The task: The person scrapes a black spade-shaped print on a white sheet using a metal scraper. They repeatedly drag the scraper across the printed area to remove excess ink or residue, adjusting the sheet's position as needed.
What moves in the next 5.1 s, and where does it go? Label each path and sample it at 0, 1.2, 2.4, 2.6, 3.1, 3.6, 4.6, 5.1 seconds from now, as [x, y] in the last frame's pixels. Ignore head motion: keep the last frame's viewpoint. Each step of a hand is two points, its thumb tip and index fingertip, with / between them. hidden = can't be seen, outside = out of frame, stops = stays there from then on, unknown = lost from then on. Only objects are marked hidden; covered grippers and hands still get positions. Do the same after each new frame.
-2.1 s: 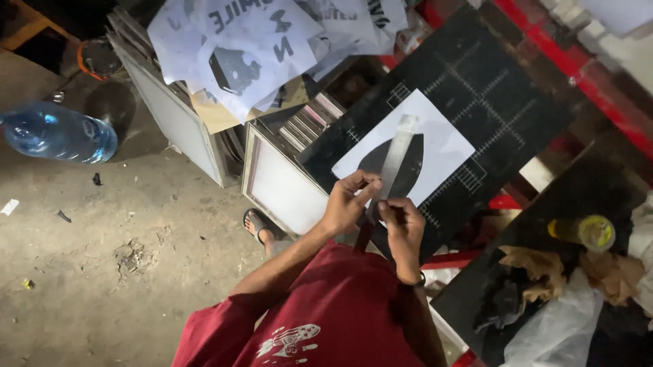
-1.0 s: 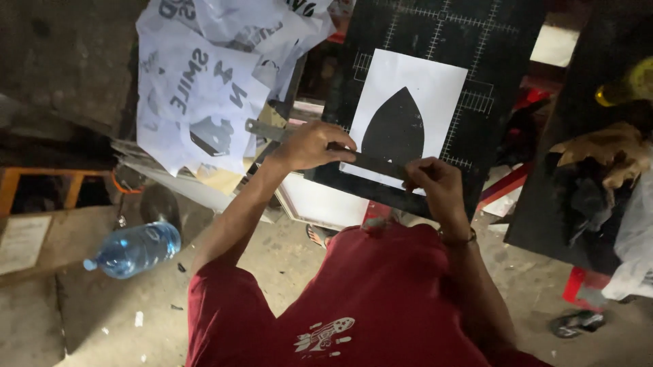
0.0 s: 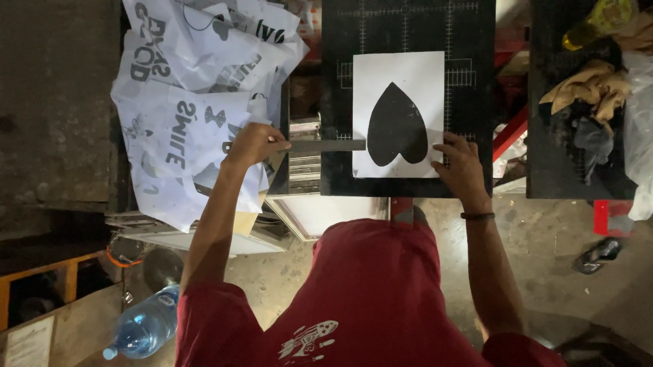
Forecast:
metal ruler: [296, 146] [301, 146] [300, 142] [301, 142] [300, 142] [279, 142] [281, 137] [283, 137]
left hand: [289, 145]/[286, 143] [292, 144]/[285, 143] [292, 141]/[284, 140] [294, 137]/[284, 137] [293, 140]/[282, 142] [271, 144]/[272, 142] [267, 137]/[271, 139] [270, 137]/[273, 138]

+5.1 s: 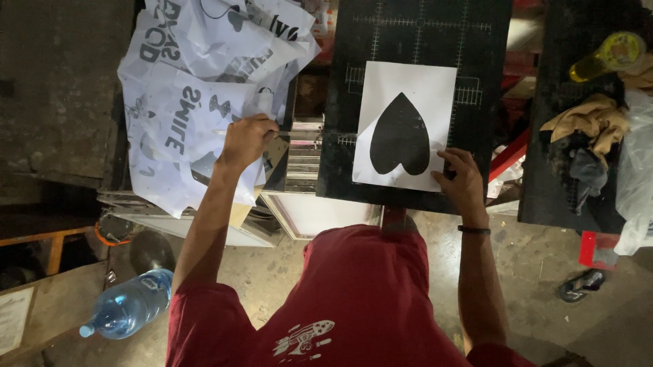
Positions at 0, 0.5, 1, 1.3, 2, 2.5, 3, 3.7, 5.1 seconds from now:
metal ruler: [286, 134] [287, 135] [290, 136] [290, 136] [303, 139] [293, 137] [292, 137] [306, 142] [305, 143]
left hand: [273, 132]/[276, 133] [274, 135]/[276, 135] [276, 134]/[279, 137] [276, 137]/[278, 138] [297, 134]/[298, 131] [285, 133]/[279, 135] [286, 132]/[286, 130] [299, 136]/[299, 135] [297, 135]/[295, 134]

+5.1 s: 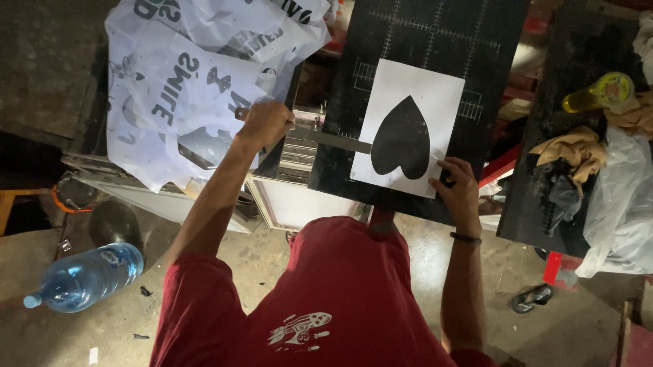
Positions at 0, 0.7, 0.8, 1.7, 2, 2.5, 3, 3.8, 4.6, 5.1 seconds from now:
metal ruler: [303, 133] [304, 132] [304, 132] [303, 133] [302, 132] [299, 134] [297, 137] [466, 140] [492, 181] [491, 175]
left hand: [296, 124]/[294, 122] [294, 124]/[293, 122] [294, 123]/[293, 122] [294, 126]/[298, 126] [302, 123]/[292, 124] [291, 128]/[291, 126] [288, 130]/[291, 128] [432, 194]/[433, 183] [359, 173]/[347, 171] [363, 173]/[346, 170]
right hand: [428, 182]/[438, 163] [430, 182]/[439, 163] [429, 183]/[438, 164] [429, 182]/[439, 163] [430, 183]/[439, 163] [429, 181]/[439, 163] [429, 183]/[438, 164] [434, 187]/[435, 180] [508, 189]/[514, 193] [508, 182]/[525, 190]

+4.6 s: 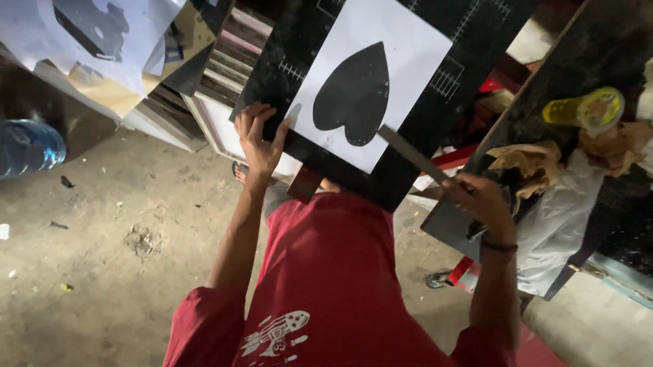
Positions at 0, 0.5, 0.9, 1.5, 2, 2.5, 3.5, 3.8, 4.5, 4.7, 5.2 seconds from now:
metal ruler: [434, 171] [435, 166] [431, 172] [429, 172] [429, 172] [431, 175] [430, 174] [431, 175] [435, 172] [442, 168] [397, 189]
right hand: [445, 186]/[450, 192] [448, 179]/[462, 191] [443, 182]/[452, 189] [443, 184]/[452, 193] [441, 180]/[454, 193] [443, 180]/[452, 193] [442, 183]/[453, 195] [442, 184]/[452, 195] [449, 183]/[457, 192] [458, 179]/[466, 194] [394, 210]/[388, 217]

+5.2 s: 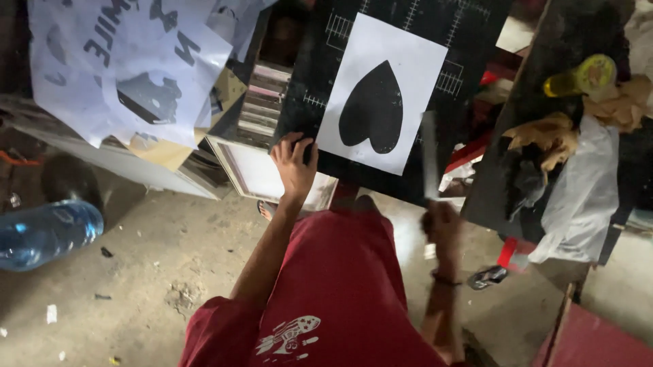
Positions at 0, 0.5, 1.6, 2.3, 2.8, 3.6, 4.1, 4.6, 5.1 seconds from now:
metal ruler: [430, 183] [360, 219] [344, 232] [341, 229] [340, 227] stops
white sheet with black spade print: [380, 97] [377, 98] [374, 100] [373, 101] [372, 101] [371, 108] [369, 113] stops
right hand: [432, 203]/[427, 212] [358, 234]/[352, 233] [338, 247]/[338, 245] [336, 244]/[335, 242] [334, 243]/[331, 241] [329, 240]/[327, 241] stops

